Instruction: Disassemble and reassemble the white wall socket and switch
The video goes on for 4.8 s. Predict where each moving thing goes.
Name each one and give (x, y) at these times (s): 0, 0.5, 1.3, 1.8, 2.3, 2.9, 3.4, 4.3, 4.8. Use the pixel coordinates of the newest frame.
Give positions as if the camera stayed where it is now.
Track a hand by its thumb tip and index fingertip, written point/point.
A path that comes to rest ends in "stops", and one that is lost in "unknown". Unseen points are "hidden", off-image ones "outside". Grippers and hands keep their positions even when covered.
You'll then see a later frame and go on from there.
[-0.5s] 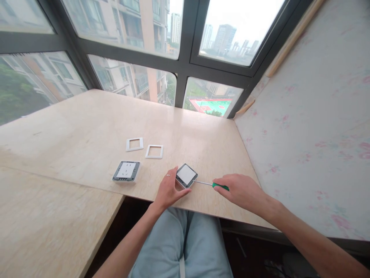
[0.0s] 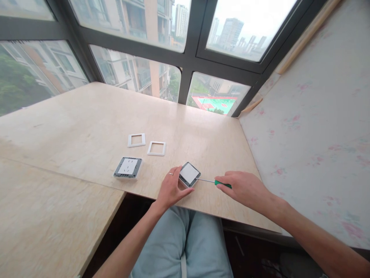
green-handled screwdriver: (217, 182) (214, 185) (217, 180) (220, 183) (218, 186) (219, 187) (218, 187) (220, 190) (214, 179)
white switch rocker cover: (188, 176) (188, 176) (193, 176) (193, 176) (194, 177) (193, 177) (193, 177) (185, 161) (176, 167)
left hand: (193, 188)/(184, 166) (192, 187)/(184, 167) (196, 181)/(192, 164) (196, 180)/(192, 163) (197, 181)/(194, 164) (197, 181)/(194, 165) (197, 180)/(194, 165) (186, 164)/(187, 161) (179, 165)/(181, 159)
right hand: (219, 185)/(218, 186) (216, 186)/(219, 192) (218, 182)/(220, 188) (220, 186)/(216, 191) (219, 190)/(217, 192) (220, 190)/(216, 188) (219, 192)/(214, 188) (219, 193)/(214, 191) (213, 181)/(212, 184)

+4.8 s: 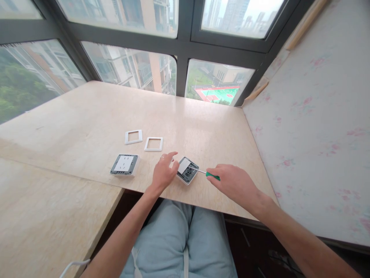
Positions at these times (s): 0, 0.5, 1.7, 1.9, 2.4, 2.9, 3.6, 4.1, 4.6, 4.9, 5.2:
green-handled screwdriver: (208, 174) hidden (208, 172) (208, 172) (204, 174) (210, 172) (216, 173) stops
white switch rocker cover: (184, 165) (183, 165) (183, 161) (183, 161) (182, 161) (168, 159) (109, 145) (114, 154) stops
left hand: (175, 161)/(177, 154) (188, 171)/(185, 158) (186, 165)/(186, 156) (186, 165)/(185, 158) (183, 164)/(183, 159) (171, 159)/(172, 154) (121, 146)/(115, 142) (111, 145)/(112, 146) (96, 150)/(97, 148) (103, 147)/(96, 146) (99, 155)/(99, 145)

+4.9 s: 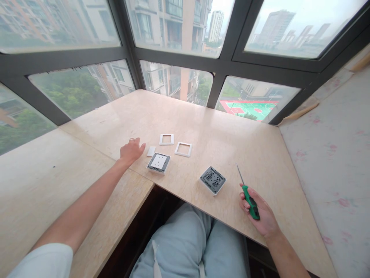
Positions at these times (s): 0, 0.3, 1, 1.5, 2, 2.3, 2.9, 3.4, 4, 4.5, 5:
green-handled screwdriver: (246, 191) (247, 191) (241, 191) (243, 193) (248, 195) (279, 196) (238, 173) (237, 173) (233, 170) stops
left hand: (145, 144)/(140, 141) (141, 149)/(142, 141) (166, 151)/(165, 144) (218, 195)/(216, 164) (220, 192)/(210, 165) (218, 190)/(210, 166) stops
right hand: (248, 189)/(241, 186) (249, 190)/(242, 187) (243, 193)/(238, 186) (244, 202)/(245, 189) (251, 204)/(262, 195) (286, 197)/(302, 191) (239, 172)/(246, 164) (238, 170)/(244, 159) (232, 153)/(241, 162) (230, 156)/(239, 157) (229, 156)/(239, 157)

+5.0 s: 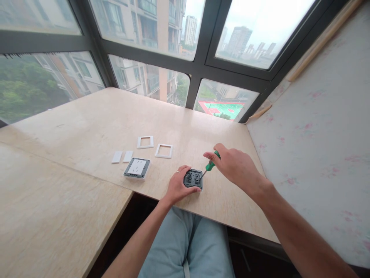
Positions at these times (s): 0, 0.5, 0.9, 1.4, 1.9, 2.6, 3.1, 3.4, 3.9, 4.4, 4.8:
green-handled screwdriver: (210, 166) (210, 166) (209, 168) (210, 168) (209, 168) (208, 167) (216, 160) (225, 158) (207, 177) (221, 181) (219, 177)
right hand: (206, 154)/(215, 155) (206, 157)/(212, 150) (211, 167)/(202, 155) (212, 169)/(203, 155) (211, 166)/(202, 155) (206, 166)/(202, 152) (214, 154)/(219, 147) (226, 144)/(232, 143) (203, 179)/(201, 179) stops

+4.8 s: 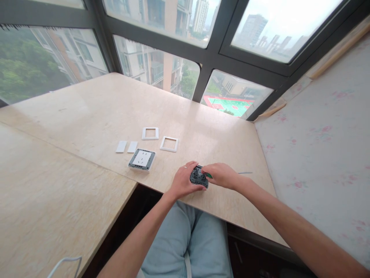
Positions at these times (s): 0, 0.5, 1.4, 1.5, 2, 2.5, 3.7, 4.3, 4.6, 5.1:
green-handled screwdriver: (225, 175) (224, 171) (164, 140) (160, 139) (176, 130) (209, 154) (210, 158) (204, 156) (206, 157) (207, 159)
left hand: (206, 190)/(199, 164) (205, 190)/(200, 164) (207, 188)/(201, 171) (207, 187)/(200, 173) (209, 191)/(201, 165) stops
right hand: (207, 177)/(204, 177) (211, 173)/(207, 174) (157, 146)/(160, 143) (154, 145)/(156, 142) (163, 128)/(166, 131) (210, 136)/(211, 144) (210, 143)/(211, 150) (199, 142)/(202, 147) (207, 149)/(206, 153) (202, 146)/(211, 152)

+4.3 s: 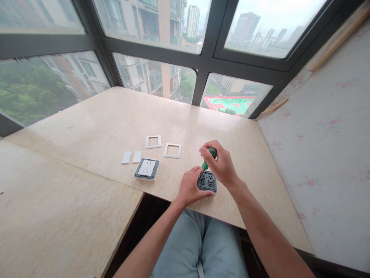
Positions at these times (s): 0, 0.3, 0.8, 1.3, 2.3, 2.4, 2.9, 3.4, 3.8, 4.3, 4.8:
right hand: (201, 149)/(204, 153) (209, 155)/(209, 158) (204, 152)/(214, 157) (211, 154)/(211, 158) (211, 156)/(211, 153) (215, 167)/(200, 158) (215, 163)/(205, 155) (217, 167)/(206, 159) (214, 162)/(207, 155) (214, 163)/(205, 153) (207, 163)/(204, 145)

